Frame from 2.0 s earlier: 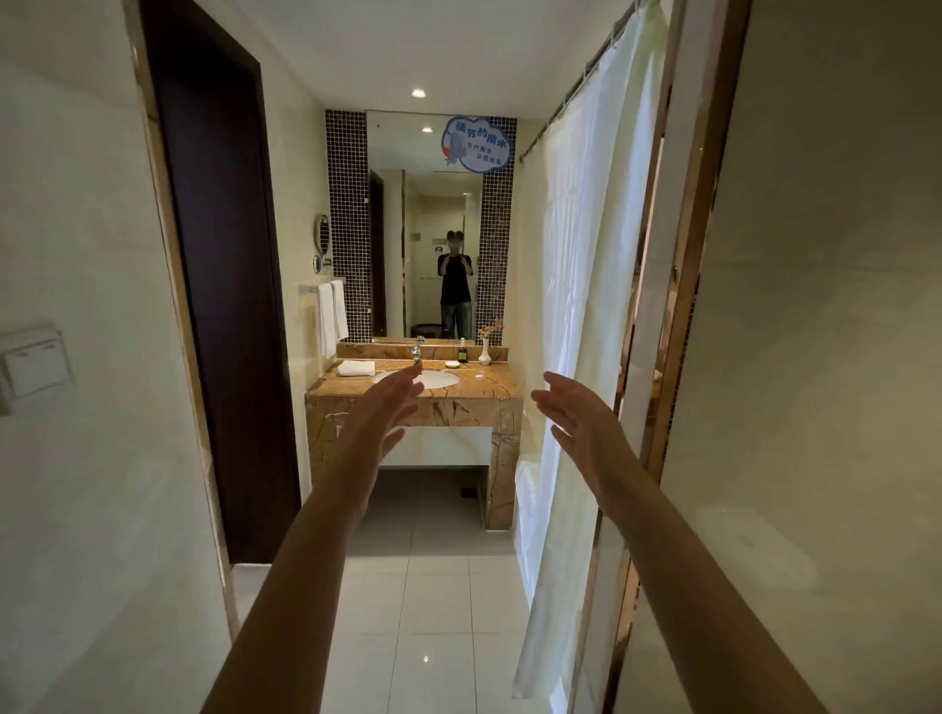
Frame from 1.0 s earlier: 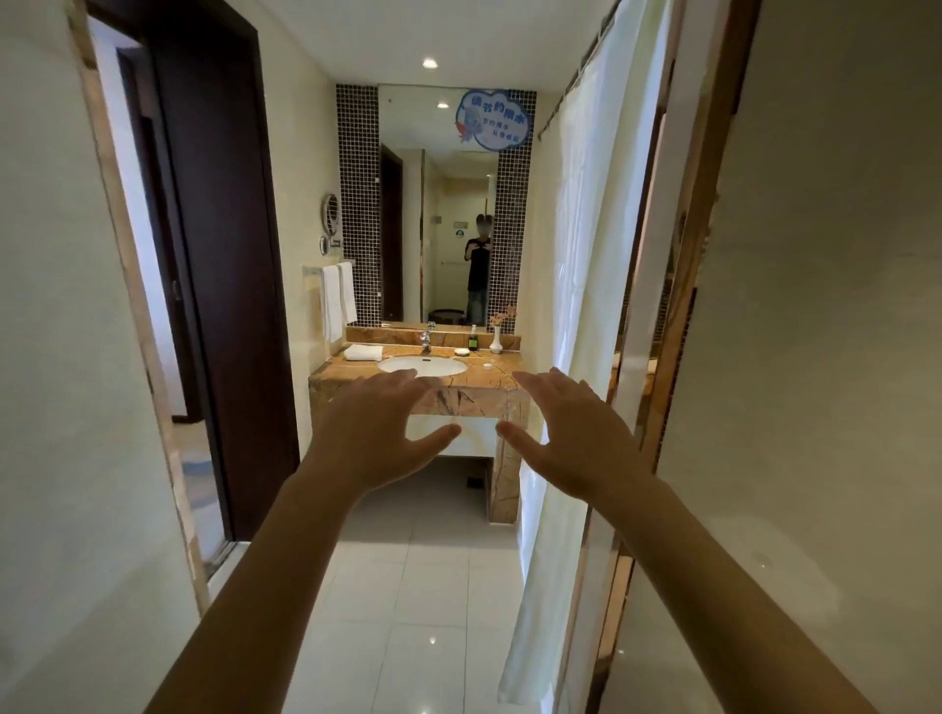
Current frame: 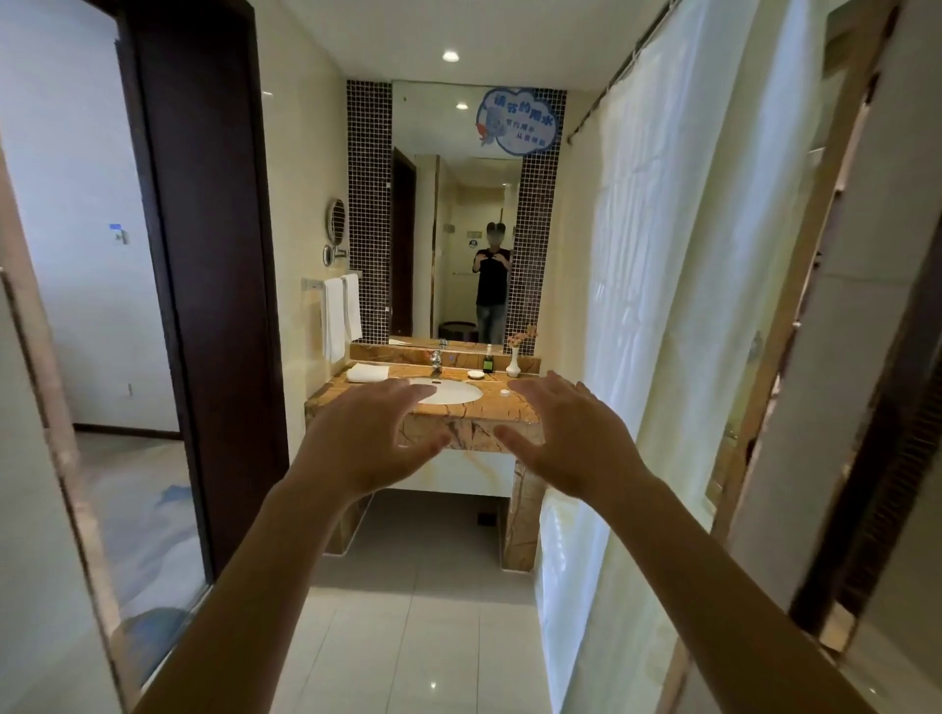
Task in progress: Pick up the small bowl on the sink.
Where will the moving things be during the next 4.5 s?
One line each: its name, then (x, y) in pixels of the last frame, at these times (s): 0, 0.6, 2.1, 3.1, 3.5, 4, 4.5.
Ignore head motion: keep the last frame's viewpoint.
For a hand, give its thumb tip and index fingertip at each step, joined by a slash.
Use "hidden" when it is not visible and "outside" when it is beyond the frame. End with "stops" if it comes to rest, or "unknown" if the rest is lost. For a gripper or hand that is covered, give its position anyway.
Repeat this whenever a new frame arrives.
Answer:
left hand: (450, 437)/(434, 386) (478, 376)/(460, 344) (445, 303)/(439, 291) (434, 287)/(430, 278) (442, 289)/(440, 282) (449, 288)/(445, 282) (441, 283)/(439, 278)
right hand: (493, 428)/(509, 383) (498, 377)/(510, 348) (460, 307)/(473, 294) (450, 288)/(461, 279) (453, 288)/(463, 281) (459, 288)/(466, 284) (448, 286)/(455, 282)

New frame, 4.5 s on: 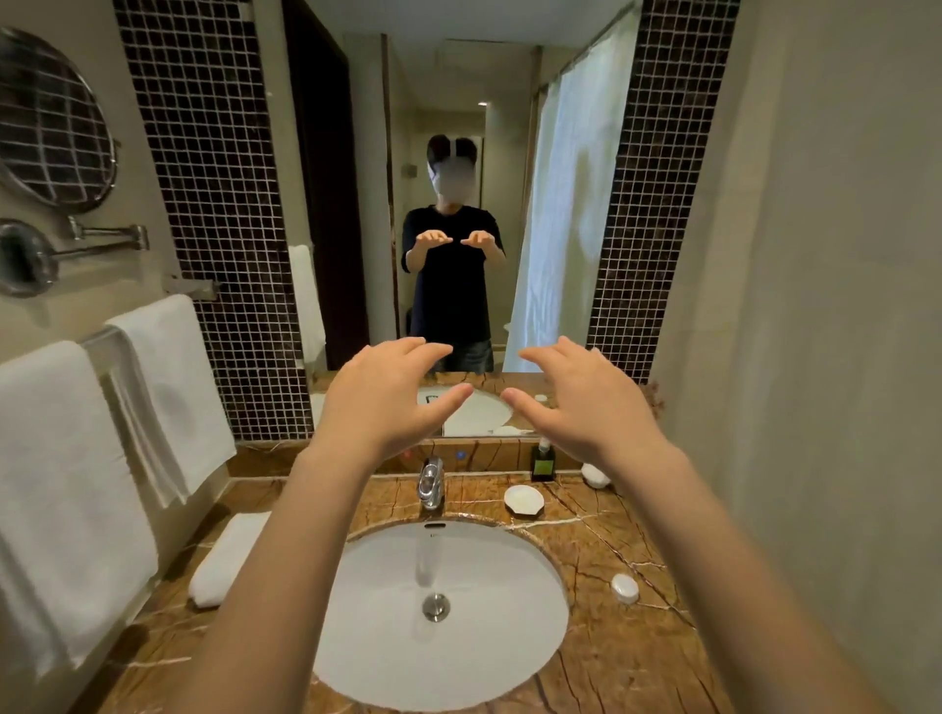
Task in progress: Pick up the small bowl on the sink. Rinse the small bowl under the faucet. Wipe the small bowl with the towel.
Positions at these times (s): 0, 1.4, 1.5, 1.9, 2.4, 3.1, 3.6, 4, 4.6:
small white shell-shaped bowl: (524, 499) (524, 499) (524, 499) (524, 499) (525, 503) (478, 535) (429, 570) (416, 571) (376, 541)
left hand: (470, 382)/(452, 341) (513, 492)/(505, 478) (511, 503)/(503, 490) (510, 502)/(504, 490) (504, 506)/(497, 494) (445, 539)/(439, 531) (384, 581)/(378, 572) (366, 592)/(362, 580) (319, 507)/(311, 503)
right hand: (503, 388)/(520, 352) (529, 487)/(538, 474) (527, 500)/(537, 491) (544, 496)/(548, 499) (546, 511)/(542, 508) (502, 539)/(494, 535) (451, 566)/(450, 561) (440, 575)/(436, 564) (398, 542)/(392, 543)

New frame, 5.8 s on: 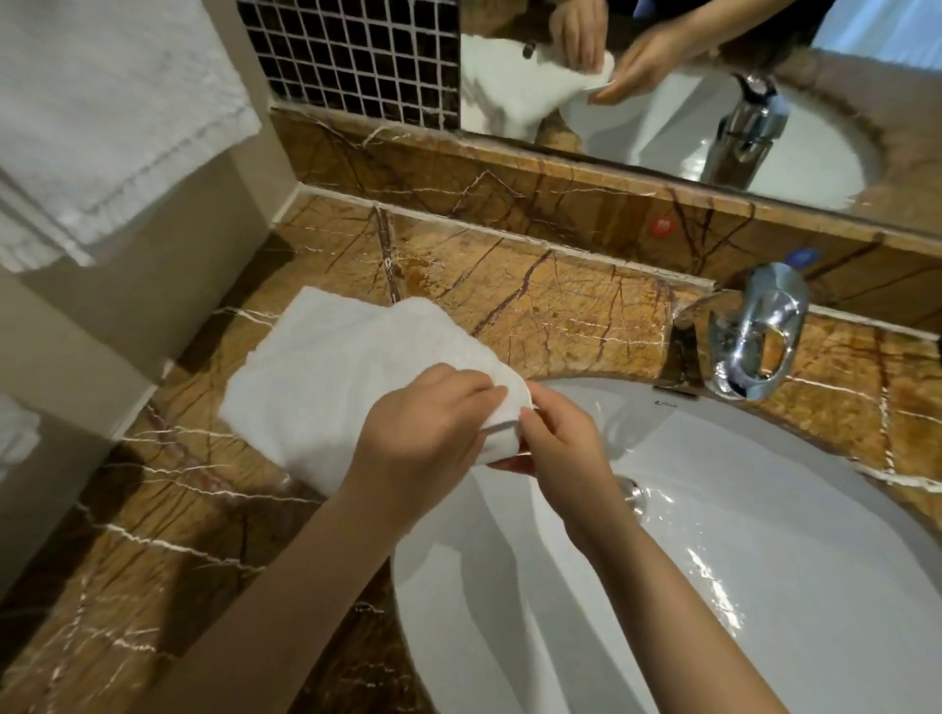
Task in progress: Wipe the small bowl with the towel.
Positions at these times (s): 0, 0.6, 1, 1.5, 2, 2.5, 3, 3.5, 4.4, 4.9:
small white shell-shaped bowl: (511, 412) (516, 390) (558, 375) (429, 374) (369, 368) (465, 387) (477, 375) (453, 373) (512, 393) (476, 385)
white hand towel: (361, 386) (344, 393) (355, 403) (330, 397) (382, 438) (511, 450) (510, 458) (531, 483) (545, 490) (505, 462)
left hand: (481, 414)/(489, 388) (484, 409)/(478, 404) (479, 452)/(492, 436) (394, 377)/(416, 387) (350, 380)/(368, 390) (447, 379)/(454, 411) (460, 381)/(461, 420) (426, 374)/(432, 374) (478, 398)/(489, 399) (486, 380)/(479, 421)
right hand: (521, 412)/(483, 392) (544, 401)/(513, 362) (597, 395)/(573, 361) (473, 366)/(443, 363) (449, 430)/(460, 420) (547, 412)/(540, 343) (522, 433)/(491, 397) (580, 463)/(556, 407) (563, 411)/(566, 404) (541, 438)/(509, 367)

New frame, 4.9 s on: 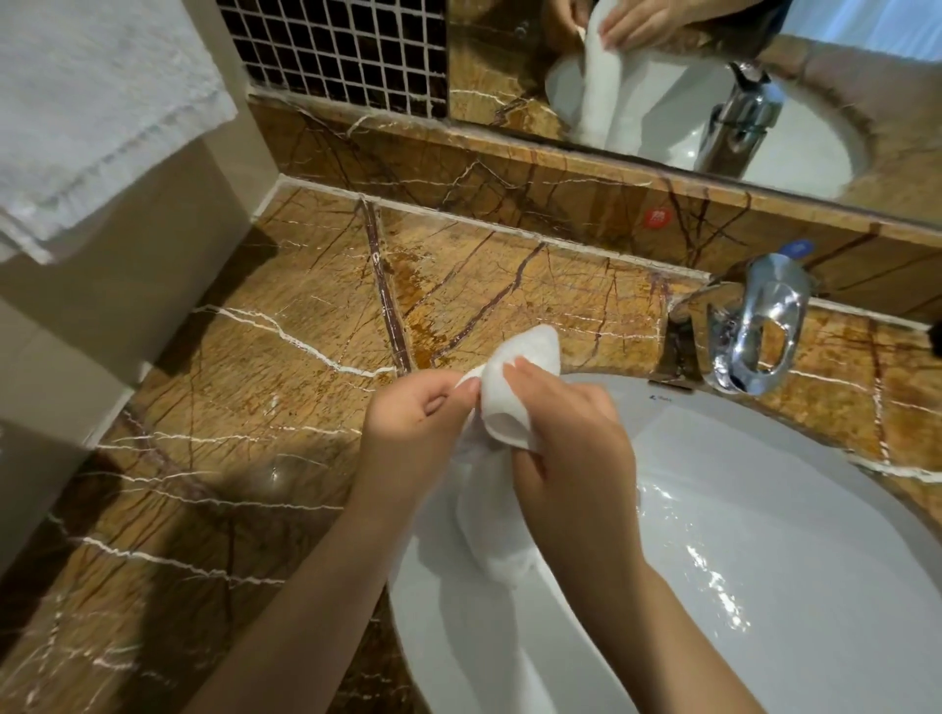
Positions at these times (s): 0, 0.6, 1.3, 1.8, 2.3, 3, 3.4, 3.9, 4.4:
small white shell-shaped bowl: (473, 386) (509, 395) (505, 434) (499, 378) (535, 394) (516, 403) (513, 394) (395, 295) (274, 337)
white hand towel: (503, 464) (529, 497) (530, 507) (517, 492) (537, 505) (535, 522) (525, 548) (435, 195) (373, 438)
left hand: (481, 379)/(474, 421) (473, 385)/(496, 380) (476, 388)/(501, 394) (470, 360)/(496, 358) (547, 439)/(555, 419) (478, 417)/(512, 404) (470, 406)/(506, 383) (296, 315)/(346, 293) (188, 356)/(222, 339)
right hand: (540, 438)/(505, 365) (559, 425)/(559, 462) (548, 415)/(533, 396) (547, 424)/(528, 409) (591, 393)/(552, 402) (580, 475)/(581, 470) (523, 534)/(565, 517) (461, 246)/(444, 235) (343, 355)/(341, 345)

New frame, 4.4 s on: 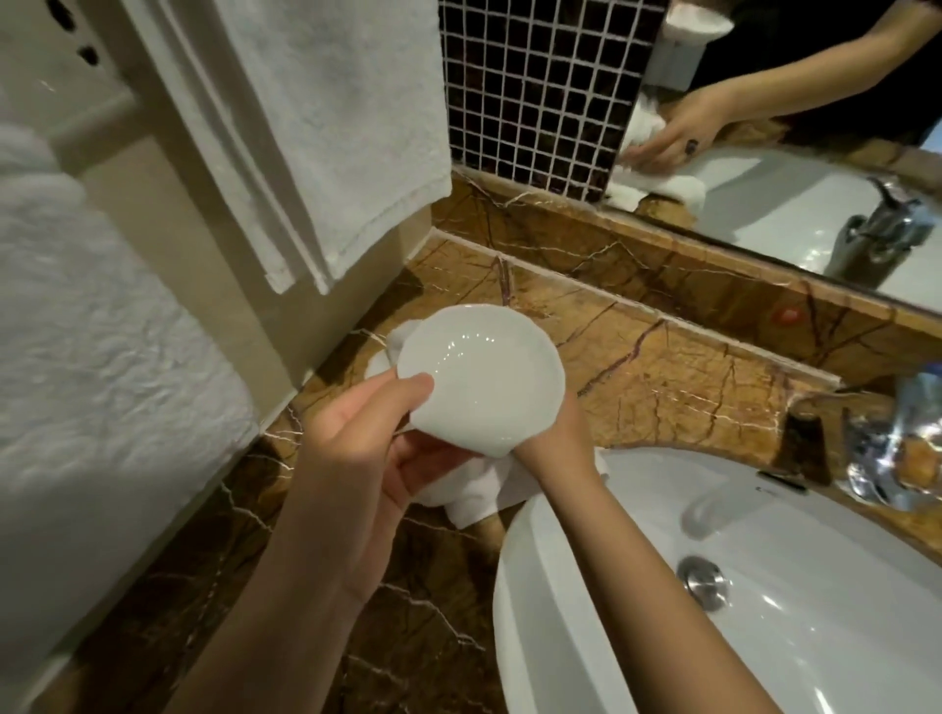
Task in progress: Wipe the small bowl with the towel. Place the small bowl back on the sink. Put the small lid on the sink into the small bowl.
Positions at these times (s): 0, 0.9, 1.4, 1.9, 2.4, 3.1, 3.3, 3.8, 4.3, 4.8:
small white shell-shaped bowl: (481, 378) outside outside outside outside stops
white hand towel: (464, 471) (470, 430) stops
left hand: (435, 385)/(456, 376) outside outside outside outside outside outside outside outside outside
right hand: (490, 395)/(496, 387) outside outside outside outside outside outside outside outside outside

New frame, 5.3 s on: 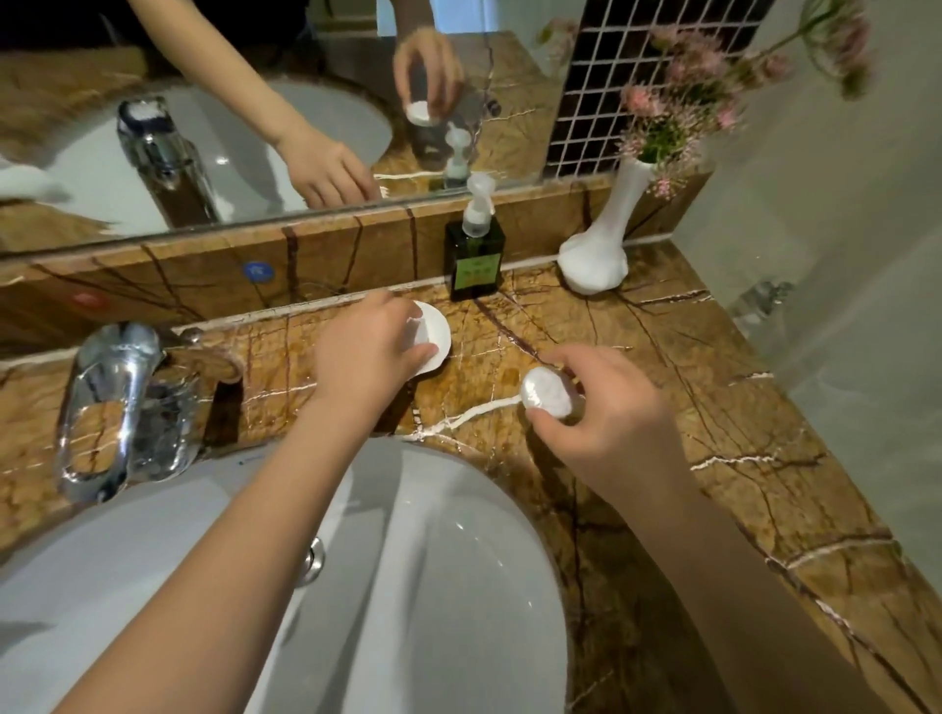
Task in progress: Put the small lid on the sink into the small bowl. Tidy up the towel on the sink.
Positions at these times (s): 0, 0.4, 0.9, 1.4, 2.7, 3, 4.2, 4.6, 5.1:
small round white lid: (546, 393) (461, 346) (400, 337) (409, 336) (409, 336) hidden hidden hidden hidden
left hand: (434, 347)/(416, 316) (400, 336)/(381, 309) (339, 350)/(332, 332) (398, 224)/(362, 169) unknown
right hand: (540, 400)/(547, 361) (446, 353)/(451, 311) (389, 342)/(398, 311) (449, 247)/(484, 137) outside outside outside outside outside

